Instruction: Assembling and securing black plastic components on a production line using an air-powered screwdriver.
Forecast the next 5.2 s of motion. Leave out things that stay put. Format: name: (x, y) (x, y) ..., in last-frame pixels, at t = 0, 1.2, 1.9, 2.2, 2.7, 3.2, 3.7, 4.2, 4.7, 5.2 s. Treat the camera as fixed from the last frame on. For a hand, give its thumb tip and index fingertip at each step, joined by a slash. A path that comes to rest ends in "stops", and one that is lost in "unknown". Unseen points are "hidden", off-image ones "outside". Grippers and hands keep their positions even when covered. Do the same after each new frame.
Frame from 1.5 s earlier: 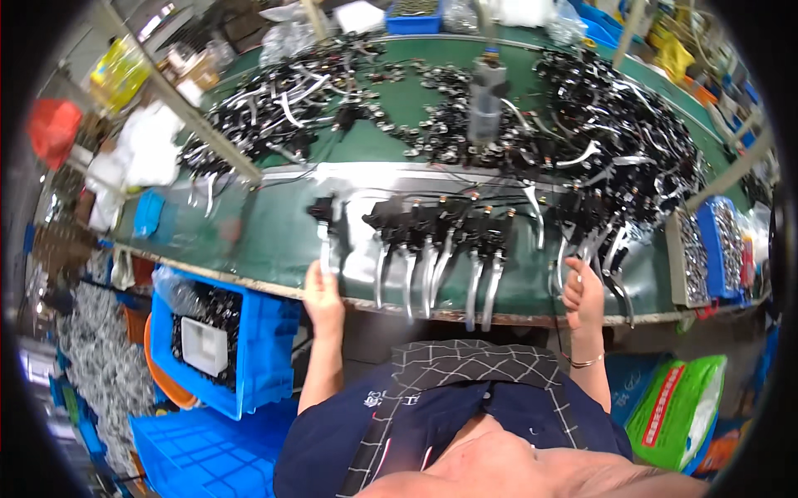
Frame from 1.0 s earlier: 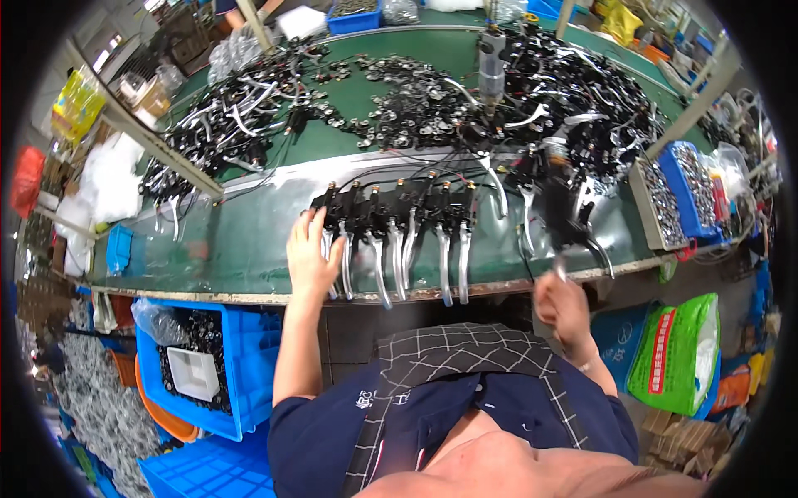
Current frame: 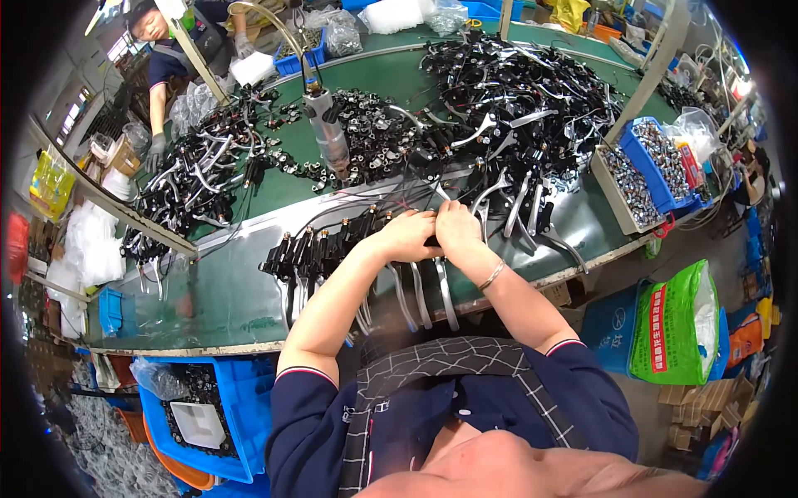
black and silver brake lever: (438, 255) (461, 248) (461, 253) (461, 253) (461, 253) (461, 253) (461, 253) (461, 253) (461, 253) hidden
black and silver brake lever: (481, 205) (481, 205) (493, 223) (483, 243) (480, 251) (481, 245) (483, 245) (490, 256) (490, 256) hidden
black and silver brake lever: hidden hidden hidden (514, 197) (514, 197) (514, 197) (512, 205) (506, 242) (505, 244) (522, 241)
black and silver brake lever: hidden hidden hidden hidden hidden hidden (553, 204) (553, 204) (553, 204) (540, 214)
left hand: (441, 255)/(443, 233) (453, 247)/(443, 211) (461, 241)/(461, 227) (461, 238)/(471, 211) (482, 239)/(479, 228) (485, 239)/(482, 228) (487, 237)/(483, 228) (502, 239)/(504, 205) (504, 236)/(507, 194) (523, 233)/(522, 217)
right hand: (444, 224)/(449, 212) (471, 297)/(474, 268) (503, 260)/(493, 256) (492, 285)/(484, 272) (504, 254)/(502, 245) (508, 229)/(518, 224) (519, 227)/(533, 211) (513, 271)/(522, 263) (521, 271)/(520, 278) (537, 242)/(535, 238)

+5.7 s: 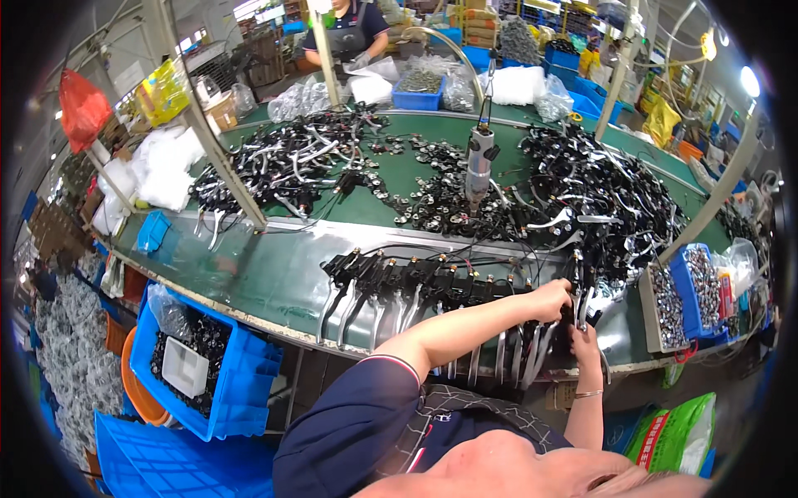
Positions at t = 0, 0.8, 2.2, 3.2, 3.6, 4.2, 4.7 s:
black and silver brake lever: (577, 305) (582, 317) (541, 323) (530, 329) stops
black and silver brake lever: hidden (600, 296) (576, 321) (577, 327) (576, 322) (576, 317) (562, 323)
black and silver brake lever: hidden hidden (598, 337) (598, 337) (593, 336) (587, 317) (590, 318)
left hand: (555, 319)/(568, 307) (558, 322)/(569, 308) (544, 315)/(541, 299) (557, 320)/(558, 304) (560, 329)/(580, 313) (549, 305)/(573, 280) (534, 312)/(542, 303)
right hand: (570, 328)/(568, 326) (606, 314)/(598, 323) (570, 341)/(583, 330) (576, 352)/(585, 342) (597, 353)/(605, 351) (583, 336)/(592, 328) (559, 340)/(565, 333)

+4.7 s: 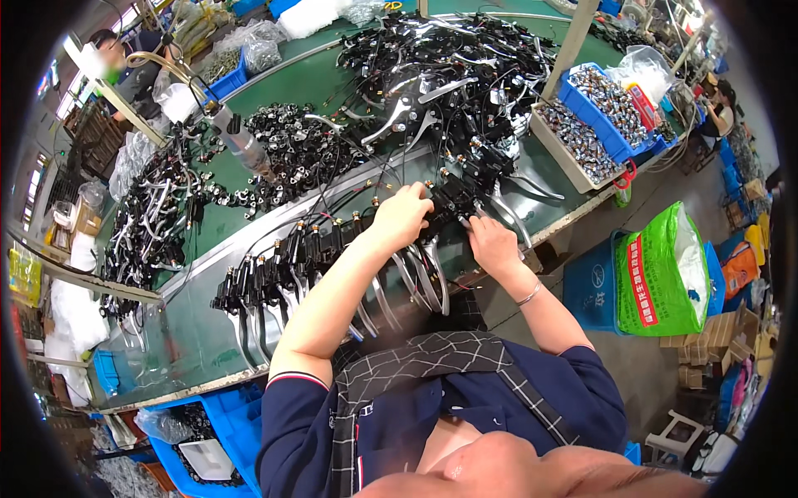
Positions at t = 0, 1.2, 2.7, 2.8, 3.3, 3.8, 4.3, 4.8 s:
black and silver brake lever: (443, 214) (408, 239) (440, 242) (440, 242) (440, 242) hidden hidden hidden
black and silver brake lever: (464, 217) (434, 224) (457, 227) (459, 228) (459, 235) (459, 235) hidden hidden
black and silver brake lever: (491, 197) (491, 197) (478, 210) (476, 212) (481, 221) stops
black and silver brake lever: (510, 176) (510, 176) (510, 176) (510, 176) (510, 176) (517, 180) (508, 193) (514, 194)
left hand: (424, 224)/(428, 210) (421, 219)/(413, 208) (466, 211)/(472, 191) (467, 208)/(471, 189) (487, 200)/(493, 178) (485, 200)/(493, 185) (501, 201)/(512, 180) (503, 200)/(514, 181)
right hand: (471, 234)/(474, 225) (460, 228)/(465, 228) (490, 212)/(498, 203) (492, 206)/(498, 199) (497, 225)/(502, 216) (522, 199)/(523, 192) (513, 172)/(510, 164) (517, 170)/(509, 163)

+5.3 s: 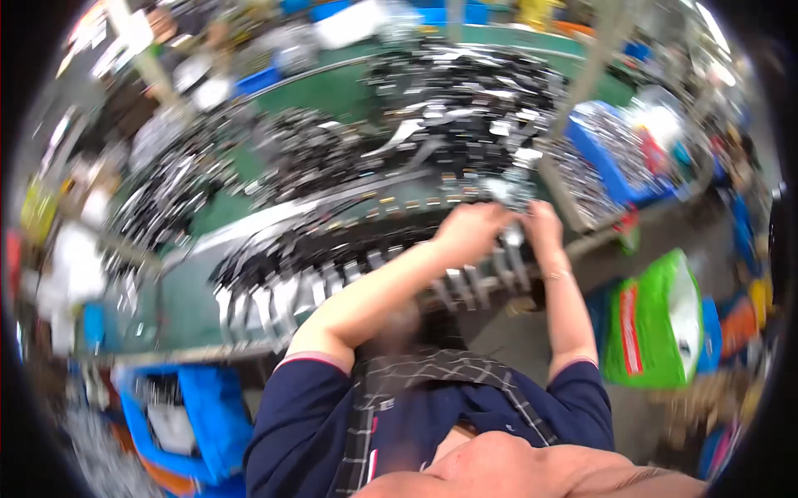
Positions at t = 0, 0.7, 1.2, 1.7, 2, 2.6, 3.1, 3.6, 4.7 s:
black and silver brake lever: (223, 294) (236, 277) stops
small black clamp piece: hidden hidden hidden (268, 191) (273, 211) (300, 235) (302, 248) (298, 250) (297, 269)
small silver screw: hidden hidden hidden hidden (547, 201) (300, 228) (299, 241) (299, 246) (295, 269)
left hand: (493, 244)/(510, 218) (240, 278)/(233, 257) (275, 200)/(272, 200) (266, 191)/(271, 192) (266, 209)/(274, 208) (302, 244)/(309, 242) (304, 256)/(311, 254) (295, 258)/(302, 260) (295, 280)/(292, 264)
right hand: (524, 217)/(530, 206) (542, 208)/(540, 202) (545, 207)/(544, 200) (543, 206)/(544, 203) (550, 203)/(549, 200) (303, 222)/(302, 216) (304, 237)/(304, 232) (307, 235)/(305, 217) (304, 275)/(294, 245)

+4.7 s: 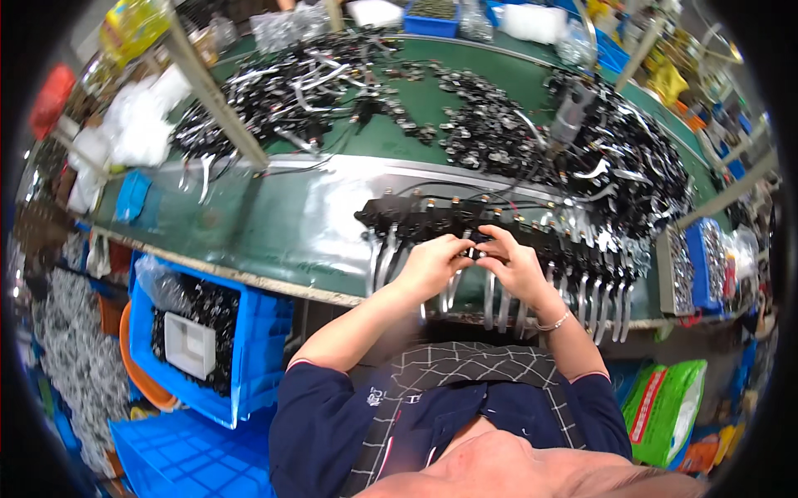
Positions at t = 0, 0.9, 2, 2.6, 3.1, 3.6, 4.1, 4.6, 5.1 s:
grey air-powered screwdriver: (570, 115) (529, 107) (371, 128) (356, 129) (387, 107) (546, 103) (546, 113) stops
black and silver brake lever: (375, 232) (375, 232) (368, 229) (367, 231) (359, 224) (394, 214) stops
small black clamp piece: (475, 253) (369, 209) (376, 207) (380, 207) (370, 206) hidden hidden hidden hidden
left hand: (466, 262)/(470, 245) (363, 213)/(368, 200) (373, 220)/(379, 212) (379, 223)/(381, 219) (363, 222)/(369, 212) (407, 134)/(415, 128) (398, 149)/(394, 150) (400, 149)/(393, 144) (391, 169)/(389, 158)
right hand: (482, 261)/(484, 228) (527, 116)/(524, 105) (362, 142)/(363, 129) (349, 143)/(351, 130) (376, 120)/(378, 106) (512, 126)/(520, 113) (645, 279)/(648, 278) (640, 275)/(639, 271) (638, 278)/(642, 271)

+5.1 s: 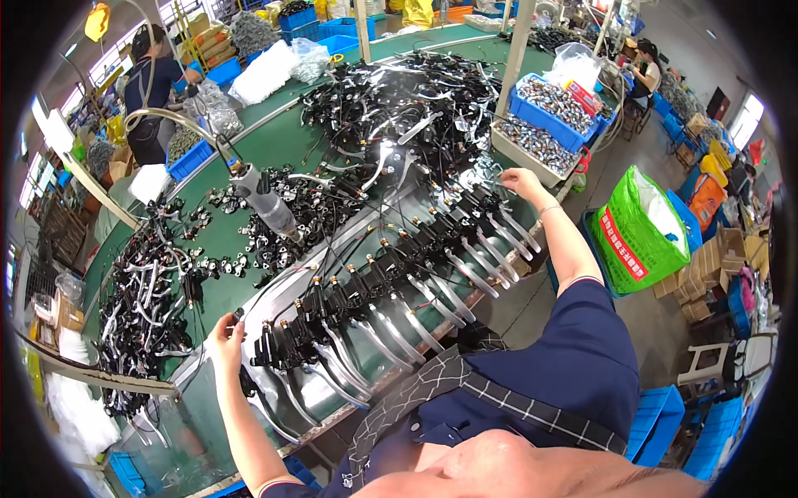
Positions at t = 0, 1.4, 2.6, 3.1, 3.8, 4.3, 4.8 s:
grey air-powered screwdriver: (266, 202) (266, 202) (266, 202) (266, 202) (253, 241) (236, 274) (237, 276)
small black clamp piece: (237, 316) (315, 310) (326, 330) (261, 349) (266, 346) stops
left hand: (241, 324)/(234, 315) (320, 321)/(312, 304) (336, 332)/(327, 322) (264, 357)/(256, 345) (262, 350)/(263, 342) (265, 344)/(264, 332) (270, 350)/(266, 340)
right hand: (504, 187)/(502, 178) (509, 176)/(507, 176) (335, 334)/(329, 325) (287, 286)/(298, 277) (268, 236)/(249, 216) (251, 269)/(236, 248) (252, 274)/(237, 254)

